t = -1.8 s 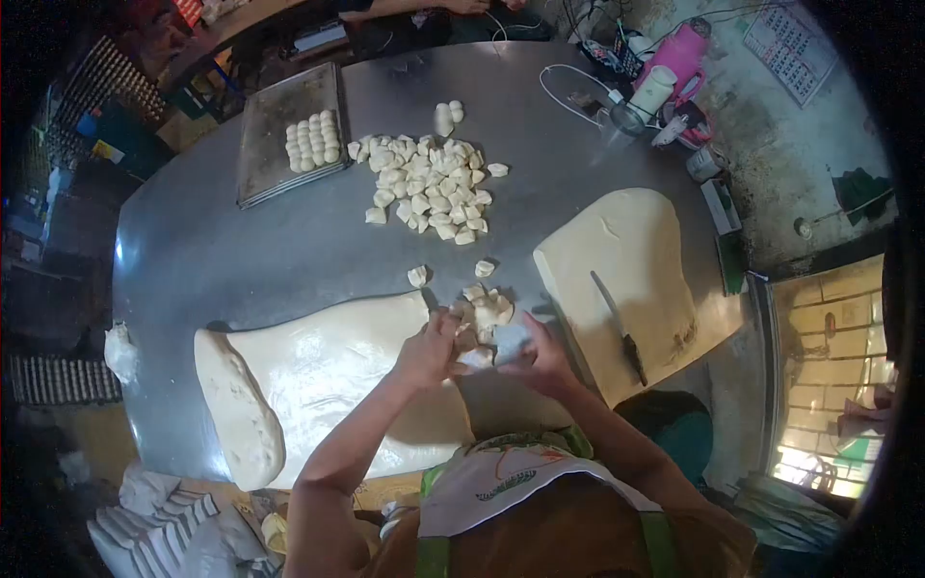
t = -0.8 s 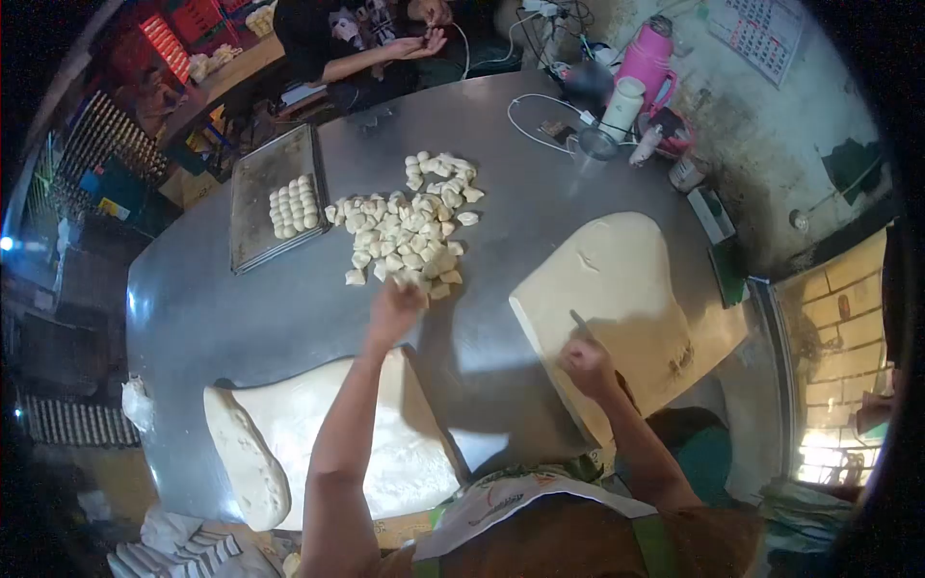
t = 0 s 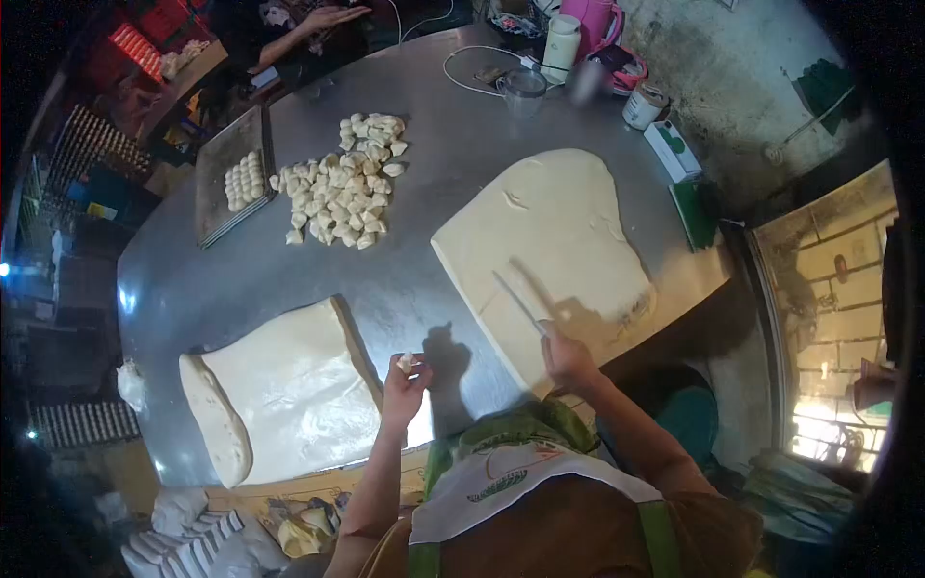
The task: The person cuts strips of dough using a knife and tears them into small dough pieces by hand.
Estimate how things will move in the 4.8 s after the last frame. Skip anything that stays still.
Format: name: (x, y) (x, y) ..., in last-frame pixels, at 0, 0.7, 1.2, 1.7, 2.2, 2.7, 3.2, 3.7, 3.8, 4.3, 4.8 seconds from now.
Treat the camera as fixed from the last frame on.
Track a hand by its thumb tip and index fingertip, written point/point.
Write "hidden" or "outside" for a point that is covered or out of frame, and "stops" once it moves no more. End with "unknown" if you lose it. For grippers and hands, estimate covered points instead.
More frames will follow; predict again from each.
black-handled knife: (528, 311) (479, 282) (566, 423) (530, 345) (509, 333) (501, 272) (518, 328) (585, 419) (578, 374) (571, 291) (571, 291)
long dough strip: hidden (485, 324) (482, 322) (465, 343) (472, 323) (389, 315) stops
small dough piece: (408, 363) (417, 420) (526, 389) (351, 408) (450, 320) (349, 342) (446, 354) (538, 398) (524, 403) hidden hidden
left hand: (427, 370)/(418, 359) (436, 420)/(429, 413) (535, 385)/(520, 381) (368, 409)/(359, 406) (461, 333)/(455, 319) (367, 340)/(347, 332) (475, 343)/(459, 338) (555, 399)/(543, 394) (543, 407)/(531, 400) (456, 383)/(468, 366) (398, 363)/(394, 341)
right hand: (546, 342)/(544, 327) (504, 315)/(488, 286) (595, 462)/(587, 434) (551, 391)/(546, 356) (525, 368)/(517, 329) (517, 320)/(508, 283) (540, 357)/(525, 320) (607, 460)/(609, 428) (605, 429)/(612, 397) (448, 347)/(441, 332) (437, 302)/(431, 284)

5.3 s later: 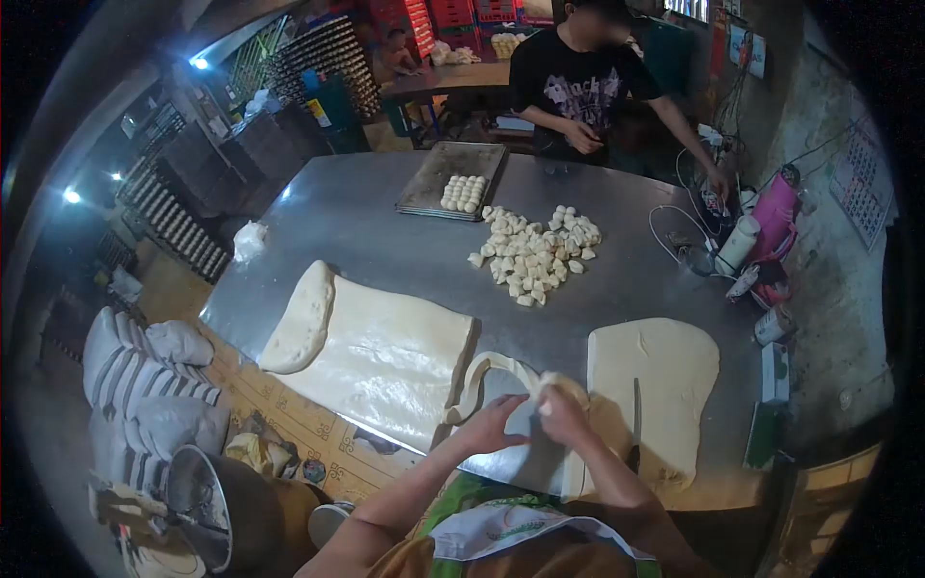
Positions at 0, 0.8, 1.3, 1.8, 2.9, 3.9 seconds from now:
long dough strip: (500, 361) (505, 387) (451, 383) (486, 423) (471, 418) (468, 424)
long dough strip: (575, 455) (570, 453) (568, 415) (579, 404) stops
left hand: (529, 430)/(528, 395) (506, 381)/(521, 368) (446, 343)/(452, 342) (514, 425)/(512, 407) (496, 394)/(502, 388) (512, 441)/(526, 429)
right hand: (544, 409)/(552, 394) (535, 402)/(555, 387) (594, 379)/(619, 370) (467, 432)/(482, 403) (483, 396)/(493, 380) (524, 397)/(537, 394)

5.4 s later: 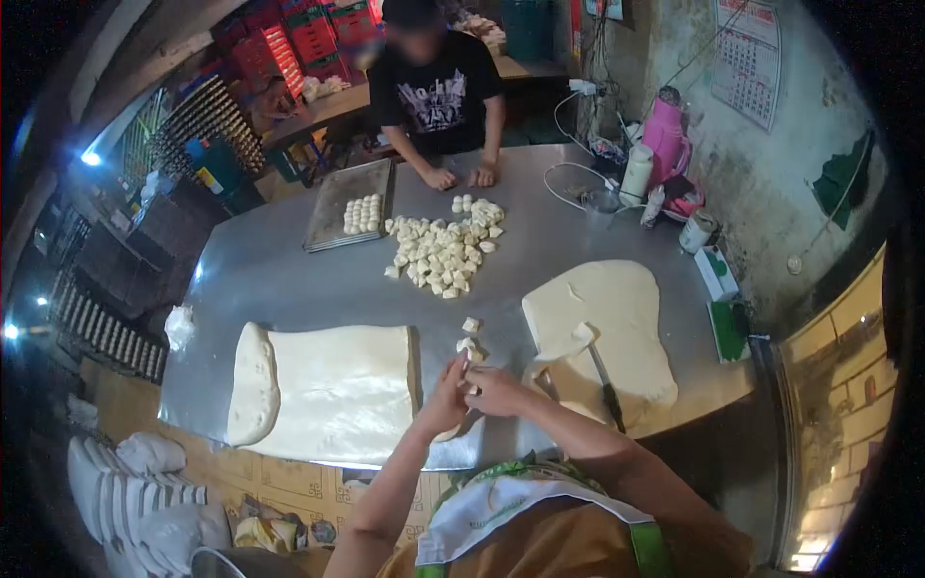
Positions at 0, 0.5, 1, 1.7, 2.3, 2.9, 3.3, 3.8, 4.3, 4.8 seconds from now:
long dough strip: (454, 428) (450, 421) (415, 444) (423, 424) (422, 422) (450, 387) (449, 386) (445, 421) (459, 407) (452, 402)
left hand: (463, 375)/(465, 363) (459, 399)/(466, 389) (451, 406)/(458, 393) (480, 420)/(487, 405) (471, 401)/(474, 390) (462, 403)/(470, 390) (450, 387)/(451, 379) (449, 397)/(454, 384) (454, 413)/(465, 399) (445, 401)/(452, 382)
right hand: (463, 398)/(463, 379) (467, 375)/(474, 365) (459, 372)/(467, 368) (481, 373)/(489, 363) (469, 380)/(485, 362) (464, 374)/(479, 367) (445, 399)/(448, 379) (453, 396)/(461, 378) (469, 386)/(481, 379) (452, 379)/(461, 367)

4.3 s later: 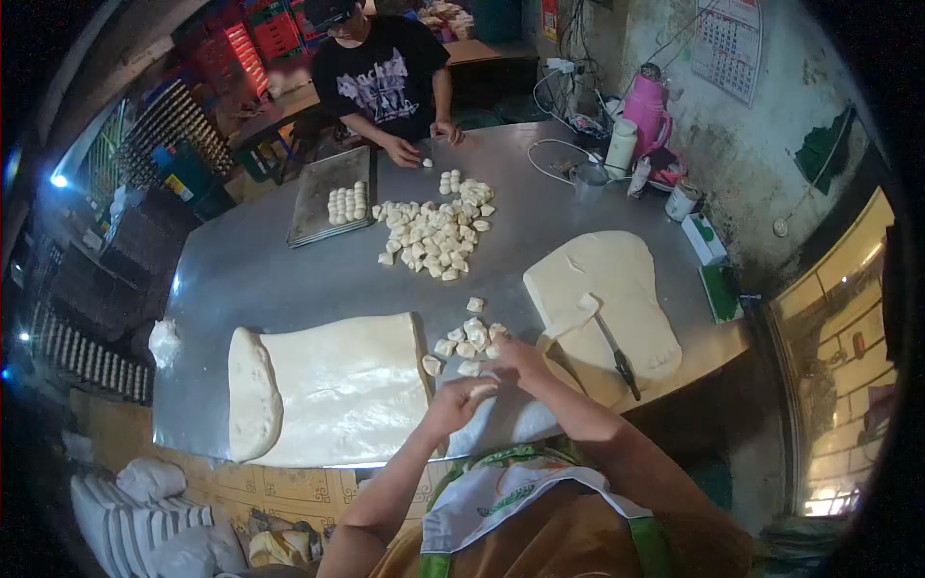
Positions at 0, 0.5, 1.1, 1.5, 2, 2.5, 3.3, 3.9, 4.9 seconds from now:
long dough strip: (481, 389) (474, 384) (465, 379) (459, 375) (471, 370) hidden hidden hidden hidden
handful of dough pieces: (470, 338) (470, 338) (470, 338) (470, 338) (470, 338) (470, 338) (465, 333) (416, 244) (436, 250)
left hand: (477, 395)/(486, 380) (462, 385)/(466, 364) (470, 383)/(474, 362) (455, 362)/(457, 341) (470, 379)/(475, 356) (497, 381)/(501, 363) (490, 365)/(492, 362) (393, 272)/(377, 251) (528, 351)/(522, 326)
right hand: (486, 366)/(497, 358) (471, 361)/(477, 348) (458, 367)/(463, 352) (460, 371)/(468, 351) (484, 356)/(493, 337) (494, 364)/(499, 343) (484, 348)/(489, 321) (416, 250)/(427, 215) (591, 312)/(597, 305)

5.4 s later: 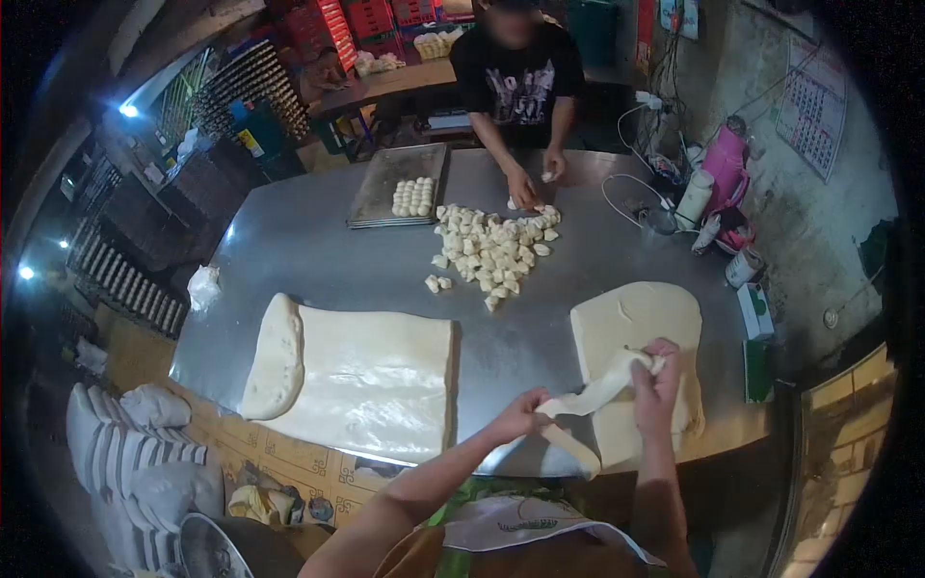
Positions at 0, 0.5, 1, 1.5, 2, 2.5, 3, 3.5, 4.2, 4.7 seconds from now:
long dough strip: (565, 405) (435, 399) (373, 395) (413, 398) (412, 396) (405, 392) (417, 398) (413, 390) (400, 387) (374, 383)
left hand: (551, 416)/(547, 408) (414, 406)/(420, 391) (419, 395)/(416, 372) (471, 402)/(473, 386) (467, 391)/(472, 370) (455, 414)/(468, 400) (464, 412)/(475, 385) (470, 388)/(473, 374) (439, 390)/(452, 376) (423, 381)/(430, 355)
right hand: (634, 362)/(643, 359) (489, 389)/(502, 390) (399, 358)/(401, 357) (463, 406)/(468, 388) (469, 396)/(474, 371) (482, 386)/(495, 369) (472, 381)/(484, 366) (452, 387)/(461, 369) (430, 373)/(445, 365) (411, 382)/(423, 366)

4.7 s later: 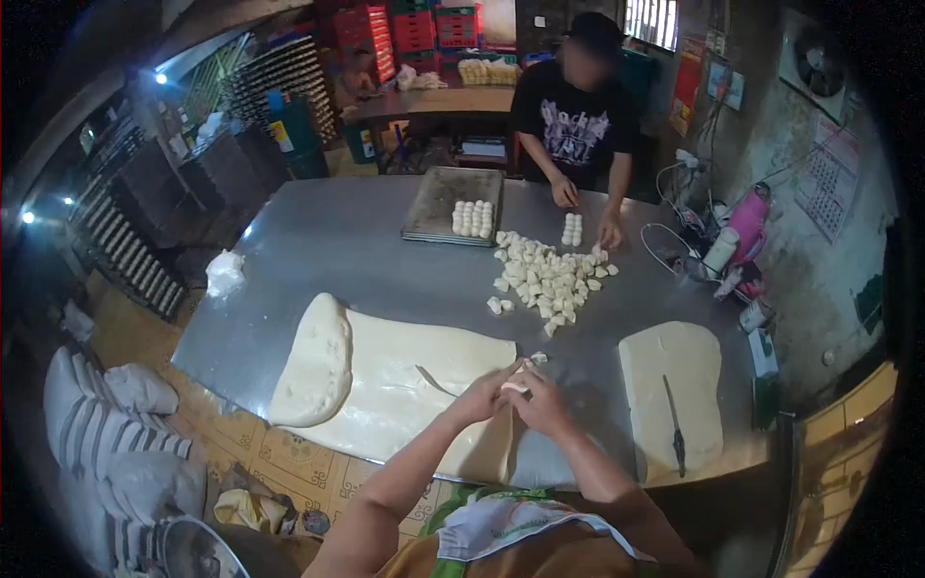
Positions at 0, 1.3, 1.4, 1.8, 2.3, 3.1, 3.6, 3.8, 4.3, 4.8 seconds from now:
long dough strip: (455, 396) (418, 374) (423, 378) (432, 382) (475, 407) (489, 424) (514, 429) (525, 431) (510, 413) (499, 394)
left hand: (513, 396)/(523, 371) (468, 377)/(478, 355) (478, 387)/(489, 371) (478, 390)/(488, 374) (506, 419)/(516, 404) (483, 430)/(499, 423) (508, 416)/(520, 399) (521, 436)/(532, 419) (499, 431)/(509, 419) (501, 401)/(516, 387)
right hand: (505, 395)/(515, 381) (456, 376)/(467, 368) (464, 373)/(478, 367) (481, 393)/(490, 376) (515, 400)/(521, 391) (519, 407)/(531, 404) (515, 396)/(523, 386) (539, 396)/(551, 385) (512, 399)/(528, 389) (485, 407)/(500, 390)

